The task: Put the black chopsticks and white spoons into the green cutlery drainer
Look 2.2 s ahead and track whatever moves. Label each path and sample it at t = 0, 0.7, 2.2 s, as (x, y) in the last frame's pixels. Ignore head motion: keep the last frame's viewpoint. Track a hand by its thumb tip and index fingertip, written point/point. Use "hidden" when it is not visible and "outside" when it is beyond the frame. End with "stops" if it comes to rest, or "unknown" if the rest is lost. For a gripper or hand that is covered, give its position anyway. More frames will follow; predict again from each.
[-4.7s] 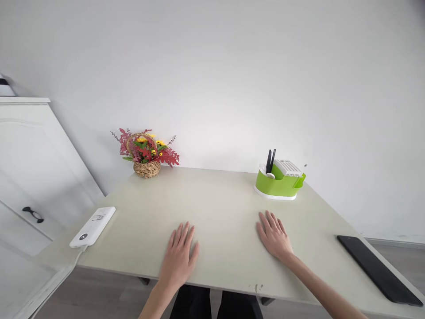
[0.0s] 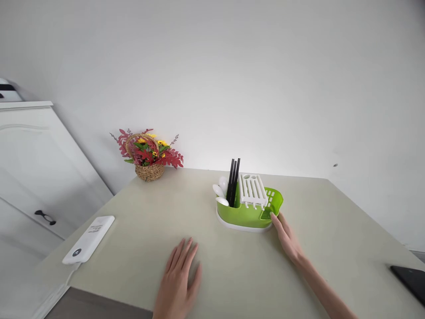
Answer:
left hand: (198, 268)/(199, 245) (196, 264)/(199, 240) (179, 194)/(184, 189)
right hand: (273, 216)/(268, 206) (276, 215)/(272, 206) (284, 215)/(276, 205)

